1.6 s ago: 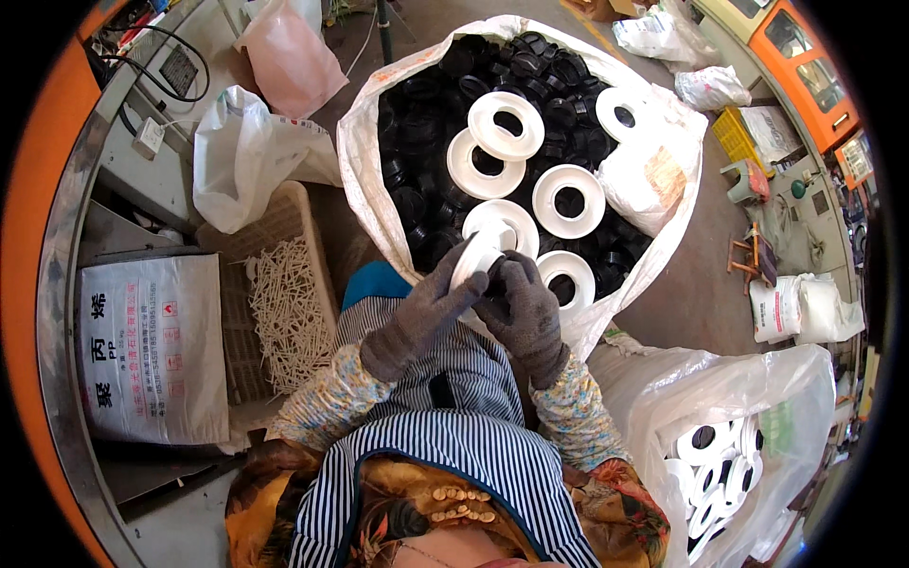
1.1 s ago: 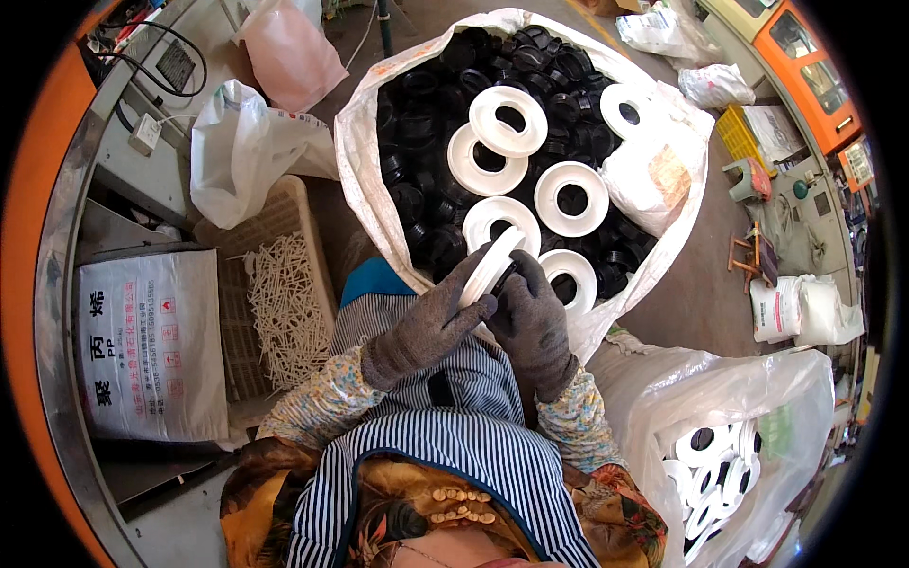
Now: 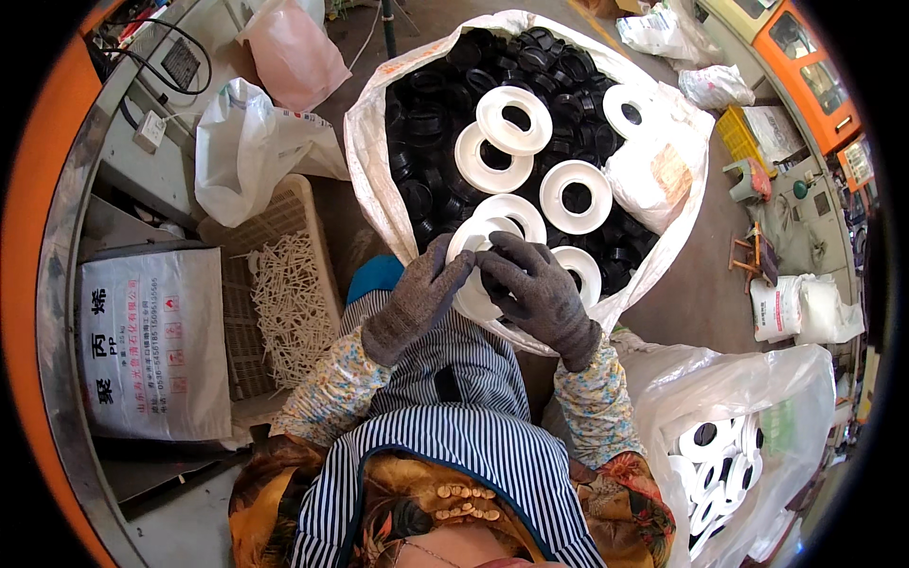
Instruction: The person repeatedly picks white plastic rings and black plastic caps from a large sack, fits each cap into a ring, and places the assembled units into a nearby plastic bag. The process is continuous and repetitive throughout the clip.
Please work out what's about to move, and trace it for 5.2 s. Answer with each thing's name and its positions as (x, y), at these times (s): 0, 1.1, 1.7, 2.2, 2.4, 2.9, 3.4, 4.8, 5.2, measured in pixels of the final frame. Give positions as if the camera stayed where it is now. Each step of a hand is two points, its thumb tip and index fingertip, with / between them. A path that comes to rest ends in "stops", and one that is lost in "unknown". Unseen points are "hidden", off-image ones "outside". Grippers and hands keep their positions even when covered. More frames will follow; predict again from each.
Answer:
white plastic ring: (480, 266) (482, 256) (480, 270) (472, 270) (541, 270) (733, 490) stops
white plastic ring: (508, 227) (508, 227) (508, 227) (508, 227) (508, 227) (513, 235) (532, 244) (518, 251) (584, 274)
black plastic cap: (493, 277) (493, 280) (487, 287) (482, 285) (563, 283) hidden hidden hidden hidden
black plastic cap: hidden hidden hidden hidden hidden hidden (575, 281) (526, 274) (584, 271)
left hand: (462, 275)/(475, 247) (473, 280)/(456, 240) (474, 300)/(457, 259) (457, 271)/(446, 243) (458, 253)/(450, 218) (499, 238)/(483, 193) (518, 242)/(509, 213) (520, 269)/(536, 229) (482, 248)/(485, 203)
right hand: (494, 299)/(479, 254) (489, 306)/(496, 245) (480, 322)/(479, 255) (480, 312)/(487, 251) (536, 292)/(569, 239) (518, 319)/(517, 303) (561, 296)/(576, 291) (500, 294)/(540, 234) (553, 299)/(572, 264)

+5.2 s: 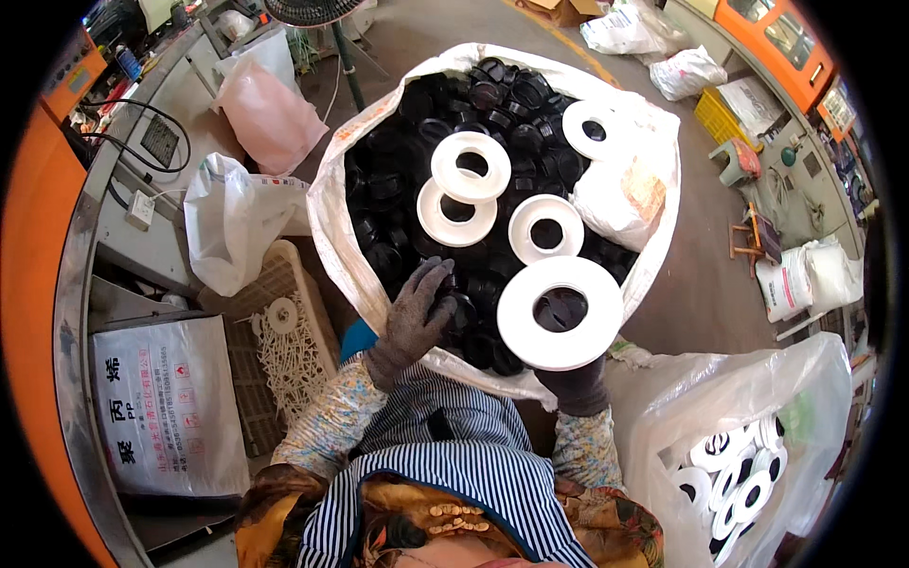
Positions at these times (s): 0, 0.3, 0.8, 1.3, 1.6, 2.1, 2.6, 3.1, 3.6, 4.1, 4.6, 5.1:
white plastic ring: (560, 312) (770, 438) hidden hidden hidden hidden hidden hidden hidden hidden hidden hidden
white plastic ring: (470, 166) (470, 166) (440, 209) (443, 323) (453, 317) (456, 319) (466, 317) (458, 315) (493, 306) hidden hidden hidden
white plastic ring: (456, 210) (456, 210) (456, 210) (456, 210) (456, 210) (456, 210) (456, 210) (456, 210) (456, 210) (469, 218) (434, 276) (450, 315)
black plastic cap: hidden hidden (520, 300) (470, 325) (471, 333) (475, 332) (481, 331) (472, 329) hidden hidden hidden hidden
black plastic cap: hidden hidden hidden hidden hidden hidden hidden hidden hidden hidden (505, 287) (476, 325)
left hand: (454, 302)/(451, 258) (452, 194)/(424, 159) (423, 208)/(421, 185) (436, 331)/(442, 293) (445, 329)/(442, 275) (453, 354)/(456, 304) (456, 320)/(464, 277) (457, 336)/(472, 294) (497, 356)/(500, 302) (456, 219)/(424, 186) (419, 273)/(416, 242) (466, 342)/(461, 299)
right hand: (530, 341)/(546, 304) (603, 316)/(588, 307) (500, 321)/(529, 276) (462, 351)/(481, 318) (466, 364)/(475, 303) (478, 356)/(456, 314) (479, 362)/(474, 300) (466, 357)/(463, 300) (496, 334)/(500, 289) (495, 315)/(490, 290) (512, 287)/(510, 264) (470, 353)/(471, 282)

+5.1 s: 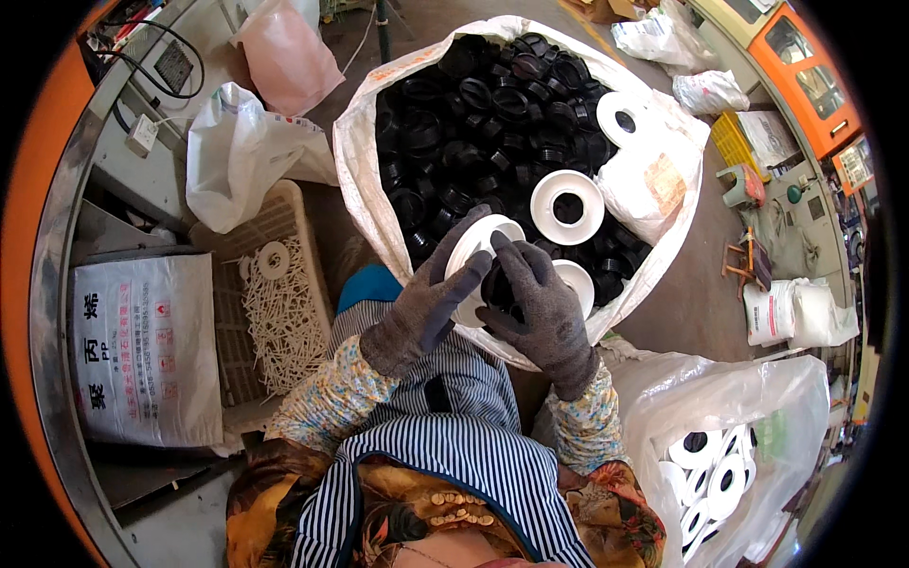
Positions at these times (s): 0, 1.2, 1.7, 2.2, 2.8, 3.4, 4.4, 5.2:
white plastic ring: (483, 266) (797, 406) hidden hidden hidden hidden hidden hidden
white plastic ring: (567, 290) (558, 298) (471, 224) (481, 277) (489, 276) (495, 272) (554, 269) hidden
white plastic ring: (567, 207) (567, 207) (567, 207) (567, 207) (567, 207) (567, 207) (567, 207) (506, 175)
black plastic cap: hidden hidden hidden (498, 289) (500, 292) (514, 285) (553, 270) hidden
left hand: (487, 299)/(503, 248) (554, 293)/(553, 248) (464, 234)/(461, 207) (473, 313)/(479, 248) (474, 311)/(506, 264) (488, 306)/(514, 257) (510, 298)/(515, 251) (491, 189)/(491, 157)
right hand: (489, 312)/(503, 238) (662, 295)/(654, 260) (522, 316)/(531, 306) (493, 318)/(503, 282) (506, 321)/(499, 298) (485, 309)/(535, 240) (578, 293)/(566, 267) (510, 262)/(530, 237)

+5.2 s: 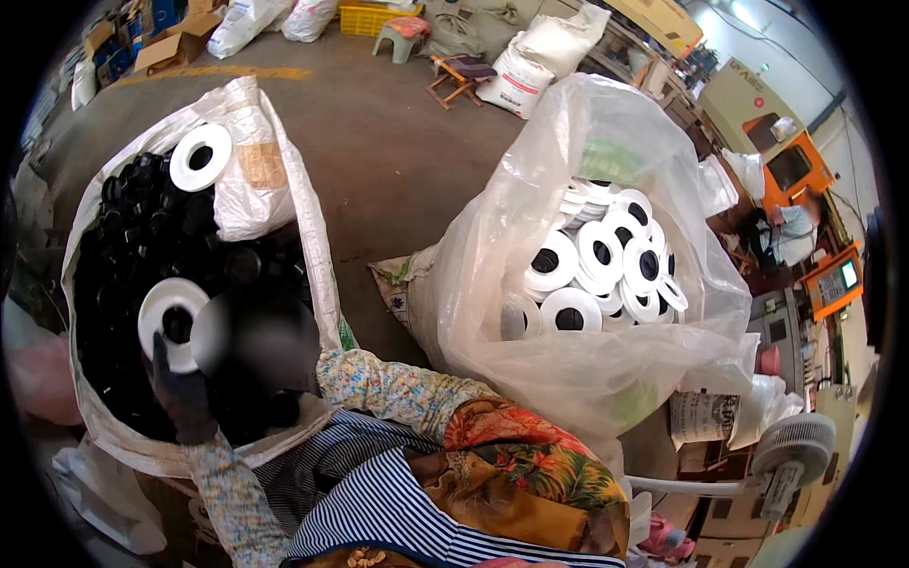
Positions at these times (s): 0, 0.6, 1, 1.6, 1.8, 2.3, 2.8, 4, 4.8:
white plastic ring: (176, 325) (220, 395) (232, 414) (228, 416) (227, 418) (236, 420) (222, 423) (576, 182) (251, 392)
black plastic cap: hidden hidden hidden (248, 411) (247, 406) (256, 417) (240, 416) hidden (253, 388)
left hand: (185, 344)/(160, 325) (204, 404)/(212, 373) (250, 432)/(212, 405) (231, 439)/(204, 397) (222, 436)/(196, 390) (242, 442)/(201, 402) (224, 443)/(191, 411) (307, 410)/(312, 380) (289, 418)/(255, 383)
right hand: (251, 366)/(238, 334) (252, 414)/(222, 366) (270, 433)/(215, 384) (263, 437)/(220, 380) (255, 438)/(222, 367) (277, 437)/(222, 398) (249, 444)/(212, 375) (587, 253)/(597, 238) (303, 458)/(274, 439)

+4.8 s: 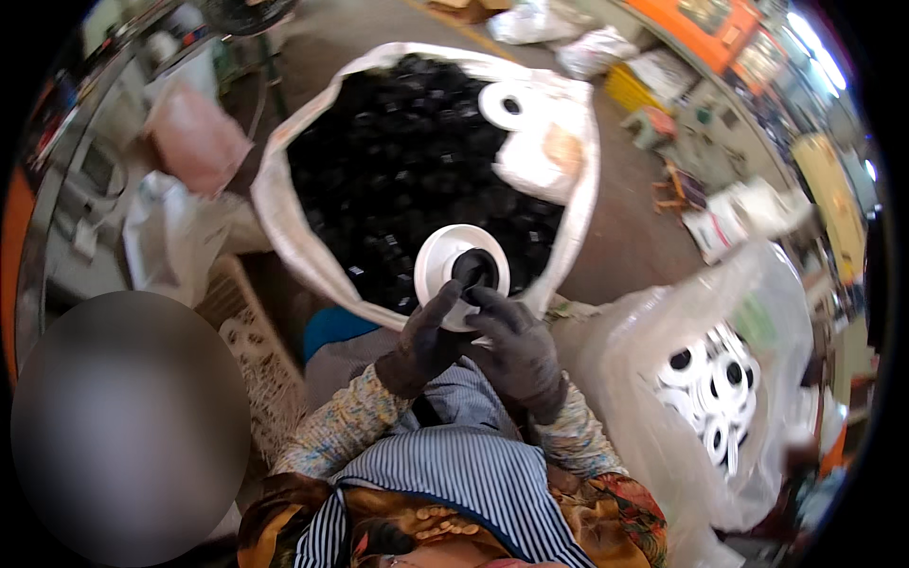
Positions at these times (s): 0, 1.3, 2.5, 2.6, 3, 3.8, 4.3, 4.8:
white plastic ring: (462, 274) (409, 273) (396, 287) (399, 291) (385, 287) (381, 289) (404, 295) (758, 328)
black plastic cap: (474, 271) (429, 283) (423, 298) (422, 299) (411, 294) (406, 292) (428, 290) (763, 323)
left hand: (468, 316)/(456, 274) (424, 308)/(397, 235) (414, 308)/(378, 247) (417, 316)/(382, 255) (404, 313)/(375, 259) (400, 305)/(369, 254) (411, 321)/(411, 264) (425, 280)/(427, 259)
right hand: (473, 344)/(478, 310) (424, 314)/(426, 246) (412, 334)/(427, 260) (417, 334)/(416, 269) (416, 342)/(417, 267) (417, 327)/(438, 262) (419, 318)/(429, 261) (597, 237)/(576, 205)

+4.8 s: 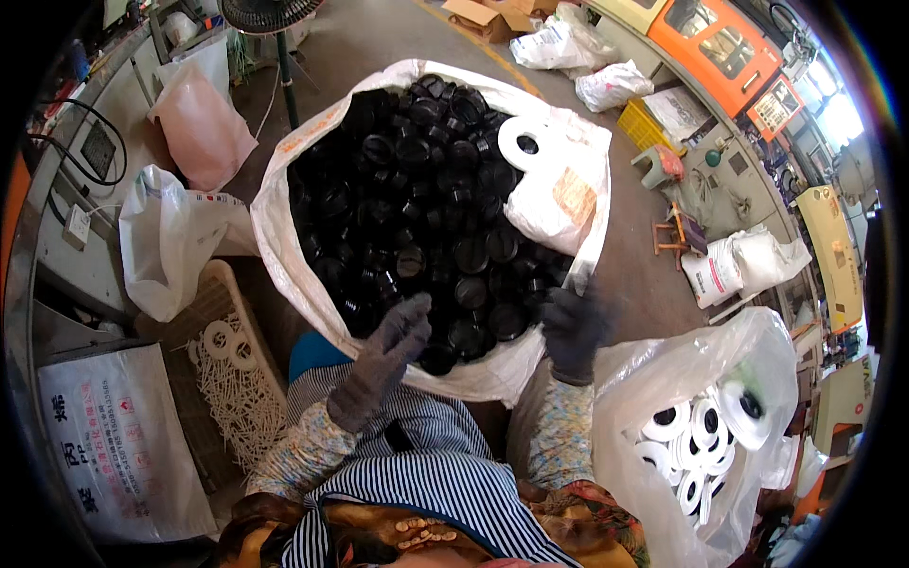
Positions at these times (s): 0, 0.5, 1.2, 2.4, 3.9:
white plastic ring: (525, 143) (502, 134) (390, 285) (422, 292) hidden
black plastic cap: hidden hidden (411, 270) (439, 311) hidden
left hand: (421, 328)/(424, 302) (395, 295)/(403, 278) (382, 294)/(387, 270) (414, 318)/(415, 284) (226, 361)/(228, 362)
right hand: (601, 301)/(583, 266) (500, 172)/(505, 140) (432, 278)/(435, 263) (434, 313)/(442, 282) (482, 286)/(491, 271)

